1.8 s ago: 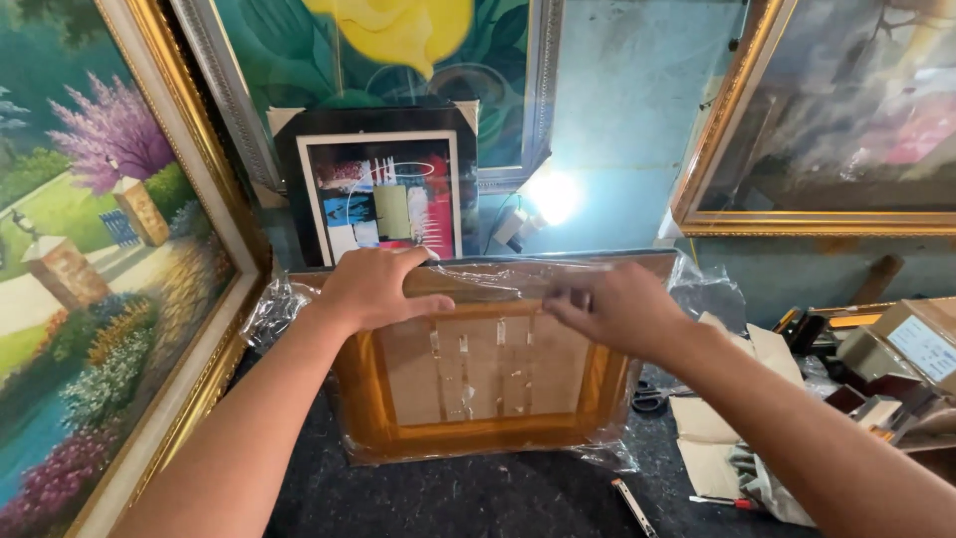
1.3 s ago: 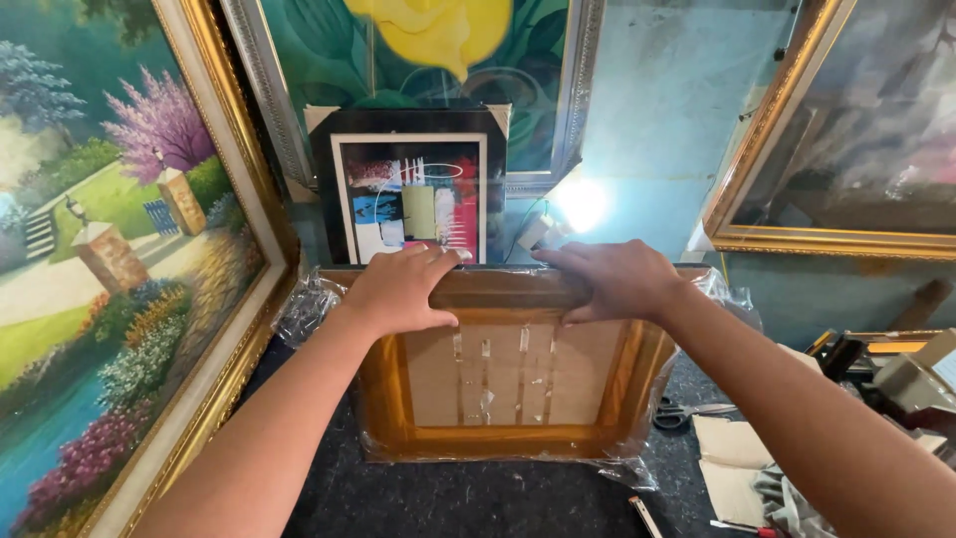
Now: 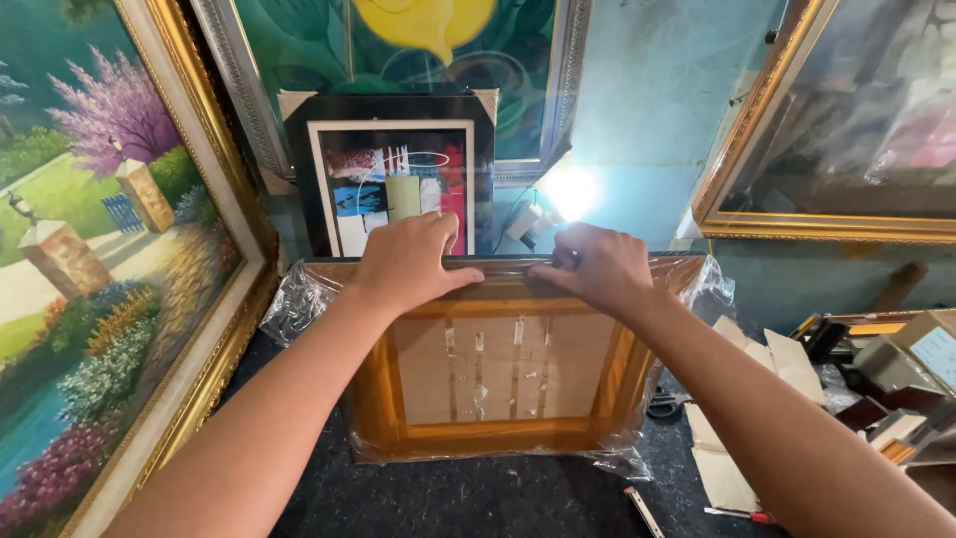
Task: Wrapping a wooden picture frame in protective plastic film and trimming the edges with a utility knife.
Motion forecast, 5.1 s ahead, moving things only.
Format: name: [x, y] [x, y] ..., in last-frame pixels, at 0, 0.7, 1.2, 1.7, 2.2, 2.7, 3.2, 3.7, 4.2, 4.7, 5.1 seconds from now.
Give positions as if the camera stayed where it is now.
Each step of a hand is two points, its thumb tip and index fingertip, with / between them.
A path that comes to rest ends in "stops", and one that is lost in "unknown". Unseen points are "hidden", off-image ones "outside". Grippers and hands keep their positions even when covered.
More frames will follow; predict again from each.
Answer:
left hand: [481, 274]/[448, 256] [472, 293]/[473, 265] [464, 293]/[483, 273] [463, 285]/[465, 269] [501, 255]/[470, 241] [479, 275]/[486, 251] [477, 283]/[483, 270] [468, 287]/[474, 278] [507, 257]/[465, 262] [500, 260]/[479, 257] [501, 260]/[477, 250]
right hand: [532, 270]/[564, 263] [547, 278]/[526, 256] [554, 274]/[533, 274] [537, 275]/[547, 274] [515, 267]/[531, 235] [533, 260]/[517, 245] [540, 268]/[527, 269] [541, 270]/[534, 275] [538, 270]/[534, 275] [532, 278]/[531, 275] [545, 313]/[521, 268]

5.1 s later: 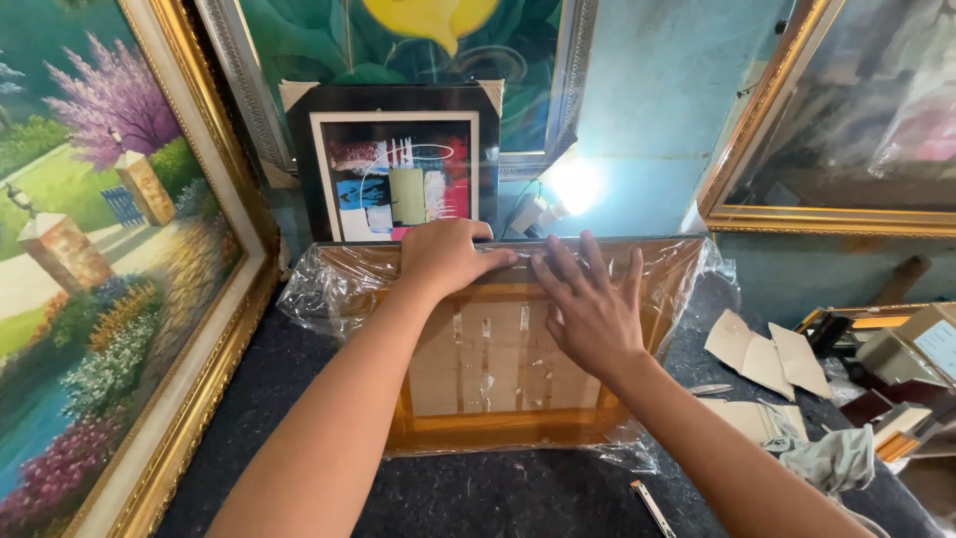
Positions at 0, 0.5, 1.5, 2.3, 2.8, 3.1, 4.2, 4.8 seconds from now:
slim metal stapler with orange tips: [654, 511] [675, 521] outside [642, 258] [557, 258] [558, 263] [553, 267] [550, 267]
left hand: [516, 252]/[489, 243] [525, 249]/[488, 231] [527, 250]/[487, 229] [519, 254]/[496, 245] [521, 261]/[492, 254] [522, 265]/[490, 254] [541, 276]/[493, 259] [542, 276]/[496, 262]
right hand: [558, 307]/[534, 261] [638, 475]/[641, 460] [717, 495]/[697, 504] [622, 266]/[616, 246] [555, 275]/[562, 259] [563, 276]/[567, 266] [554, 285]/[563, 241] [550, 282]/[566, 258]

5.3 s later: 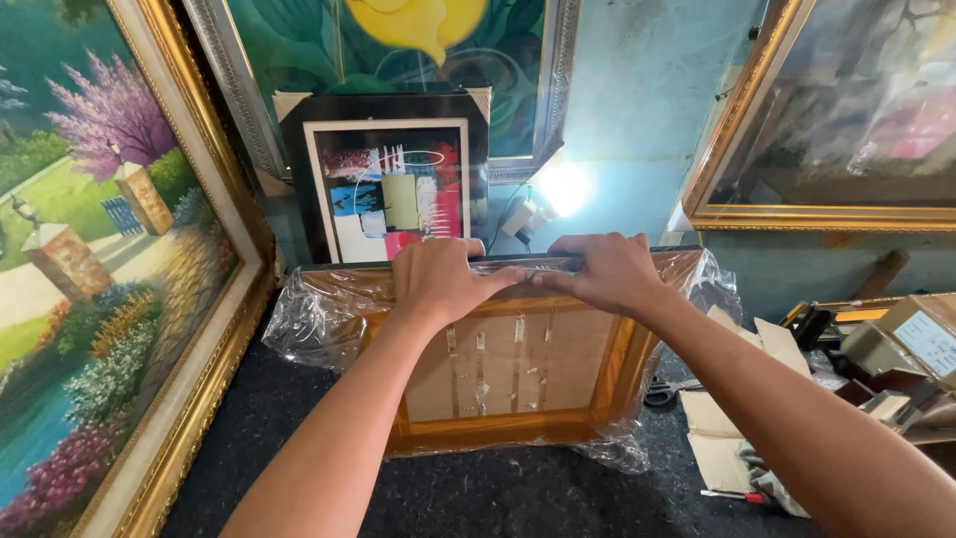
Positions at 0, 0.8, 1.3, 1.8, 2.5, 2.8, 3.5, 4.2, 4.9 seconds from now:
slim metal stapler with orange tips: [530, 265] [599, 298] [684, 383] [636, 282] [516, 254] [511, 256] [515, 258] [514, 260] [520, 273]
left hand: [523, 270]/[481, 266] [492, 248]/[483, 257] [496, 248]/[485, 250] [489, 256]/[488, 251] [481, 260]/[483, 255] [496, 276]/[485, 259] [499, 272]/[481, 257] [499, 272]/[481, 255] [491, 301]/[481, 259]
right hand: [532, 277]/[549, 258] [607, 268]/[588, 262] [666, 331]/[649, 354] [612, 278]/[598, 286] [527, 273]/[519, 261] [527, 276]/[520, 264] [507, 282]/[518, 249] [509, 273]/[522, 254] [522, 283]/[528, 275]

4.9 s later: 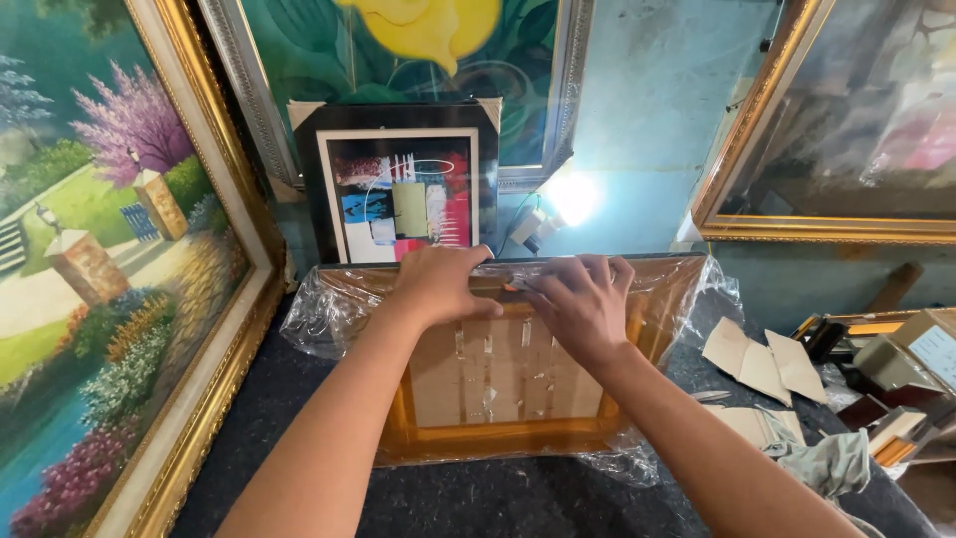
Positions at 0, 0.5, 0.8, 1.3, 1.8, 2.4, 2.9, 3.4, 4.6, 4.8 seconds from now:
wooden picture frame wrapped in clear film: [506, 363] [500, 356] [507, 351] [507, 343] [514, 347] [518, 357] [575, 262] [508, 337] [514, 325] [510, 320]
slim metal stapler with orange tips: [532, 284] [588, 375] [659, 505] outside outside stops
left hand: [500, 309]/[490, 267] [502, 267]/[490, 262] [506, 276]/[491, 252] [516, 283]/[485, 242] [520, 282]/[486, 247] [540, 290]/[501, 259] [477, 267]/[439, 274] [412, 350]/[370, 352] [602, 200]/[558, 192] [570, 242]/[552, 191]
right hand: [531, 291]/[538, 283] [606, 342]/[598, 338] [636, 462]/[643, 452] outside [687, 465]/[702, 453] [631, 363]/[643, 363] [682, 220]/[716, 186] [506, 254]/[531, 197] [727, 203]/[683, 184] [709, 212]/[691, 192]

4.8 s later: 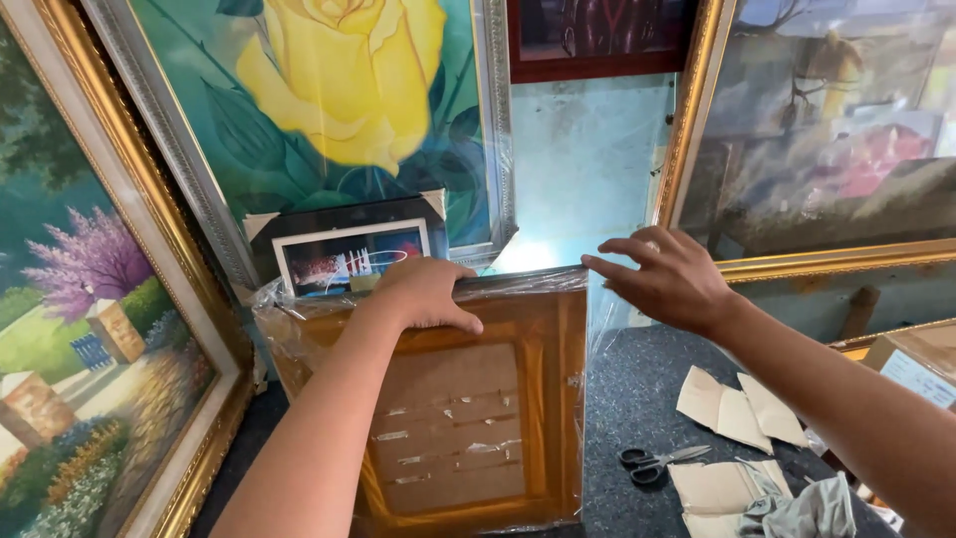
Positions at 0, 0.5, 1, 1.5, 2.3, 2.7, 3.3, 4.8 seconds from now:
slim metal stapler with orange tips: outside outside outside outside outside outside outside [511, 277]
left hand: [486, 329]/[472, 281] [494, 314]/[482, 272] [489, 290]/[480, 283] [492, 284]/[487, 286] [494, 279]/[476, 279] [494, 283]/[476, 284] [501, 278]/[462, 258] [496, 294]/[476, 297]
right hand: [616, 284]/[597, 267] [518, 312]/[500, 257] [518, 278]/[503, 262] [523, 279]/[513, 284] [527, 309]/[509, 287] [563, 404]/[556, 367] outside [509, 282]/[491, 270]

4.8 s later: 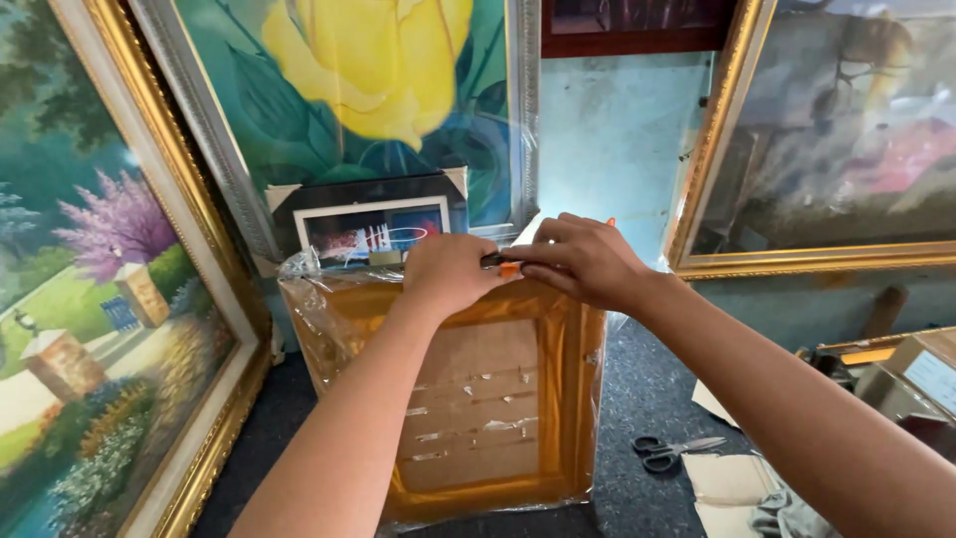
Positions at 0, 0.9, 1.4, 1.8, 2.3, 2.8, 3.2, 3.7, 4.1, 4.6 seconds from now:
wooden picture frame wrapped in clear film: [463, 389] [458, 399] [452, 401] [452, 401] [450, 399] [454, 398] [451, 396] [459, 400] [456, 411] [419, 420]
slim metal stapler with orange tips: [541, 254] [551, 270] [526, 272] [524, 274] [508, 270] [510, 267] [508, 266] [605, 220] [625, 271] [579, 289]
left hand: [514, 274]/[492, 278] [495, 274]/[498, 264] [489, 277]/[498, 264] [489, 277]/[497, 264] [508, 285]/[495, 271] [504, 283]/[497, 268] [507, 286]/[496, 268] [509, 315]/[493, 263] [507, 324]/[491, 274] [488, 320]/[457, 277]
right hand: [527, 263]/[509, 250] [530, 293]/[529, 280] [519, 289]/[518, 272] [514, 289]/[513, 278] [513, 287]/[513, 250] [512, 286]/[522, 262] [513, 285]/[518, 250] [589, 232]/[591, 216] [584, 283]/[581, 259] [561, 284]/[534, 268]

